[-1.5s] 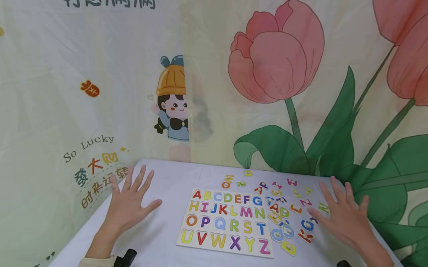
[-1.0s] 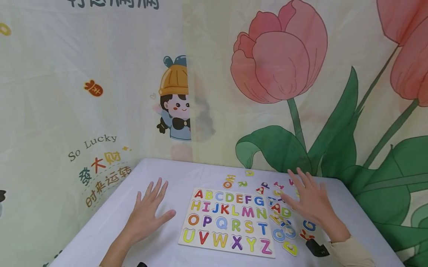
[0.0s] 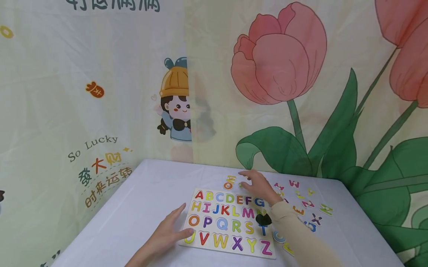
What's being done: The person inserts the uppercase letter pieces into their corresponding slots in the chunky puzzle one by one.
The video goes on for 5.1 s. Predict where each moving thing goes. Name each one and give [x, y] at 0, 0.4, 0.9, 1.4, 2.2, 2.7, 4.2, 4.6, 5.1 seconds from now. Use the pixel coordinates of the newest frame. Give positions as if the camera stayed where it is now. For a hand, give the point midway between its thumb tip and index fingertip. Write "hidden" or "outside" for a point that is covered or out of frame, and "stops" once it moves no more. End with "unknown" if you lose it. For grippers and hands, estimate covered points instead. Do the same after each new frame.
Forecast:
orange letter O piece: [228, 185] [228, 185] [227, 185] [227, 185] [227, 186] [228, 185] [217, 199] [204, 212] [193, 219]
left hand: [188, 218] [189, 223] [190, 229] stops
right hand: [239, 180] [230, 183] [226, 186] [226, 186] [226, 187] [226, 185] [215, 199] [202, 212] [191, 219]

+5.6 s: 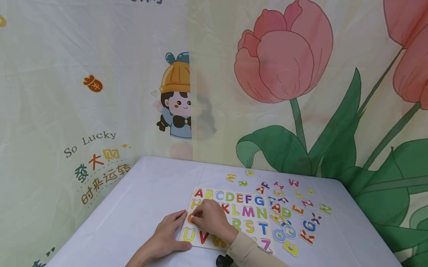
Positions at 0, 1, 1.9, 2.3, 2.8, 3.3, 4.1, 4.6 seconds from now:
yellow letter W piece: [231, 177] [230, 177] [230, 177] [225, 181] [224, 184] [223, 185] [223, 186] [224, 201]
right hand: [189, 219] [230, 178] [228, 178] [223, 181] [223, 184] [223, 186] [222, 187] [224, 203]

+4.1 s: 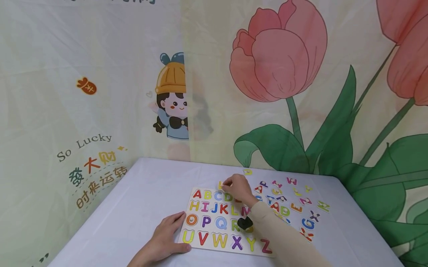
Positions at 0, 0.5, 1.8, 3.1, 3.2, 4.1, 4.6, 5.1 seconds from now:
yellow letter W piece: [221, 186] [223, 201] [217, 239] stops
right hand: [220, 187] [222, 203] [215, 241] [236, 190] [239, 185] [240, 182] [237, 183] [236, 184]

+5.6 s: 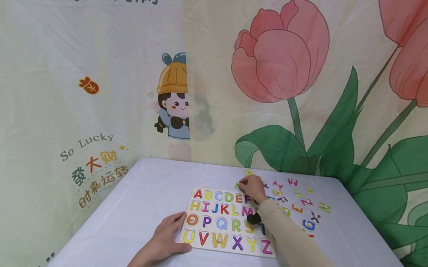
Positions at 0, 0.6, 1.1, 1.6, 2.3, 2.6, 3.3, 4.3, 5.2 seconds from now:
green letter R piece: [238, 186] [238, 192] [236, 211] [235, 223] stops
right hand: [237, 185] [237, 190] [234, 211] [233, 222] [232, 225] [236, 218] [258, 190] [255, 189] [255, 188]

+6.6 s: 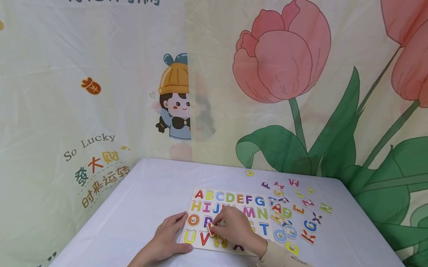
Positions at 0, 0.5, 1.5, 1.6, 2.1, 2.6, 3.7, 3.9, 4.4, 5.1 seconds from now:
red letter V piece: [211, 229] [203, 237] stops
purple letter P piece: [265, 185] [265, 185] [265, 185] [265, 185] [265, 185] [265, 184] [264, 187] [263, 187] [263, 187] [247, 193]
right hand: [209, 229] [201, 237] [212, 224] [222, 215] [264, 185] [265, 184] [262, 187] [262, 186] [263, 188] [245, 192]

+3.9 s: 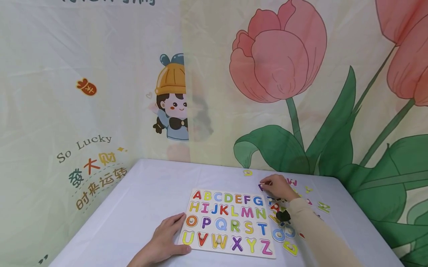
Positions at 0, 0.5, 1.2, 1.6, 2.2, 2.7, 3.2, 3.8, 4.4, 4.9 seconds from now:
purple letter P piece: [261, 187] [261, 187] [245, 193] [227, 204] [206, 220] stops
right hand: [260, 186] [261, 188] [243, 192] [226, 204] [204, 219] [202, 222] [205, 218] [265, 184] [277, 185] [275, 186]

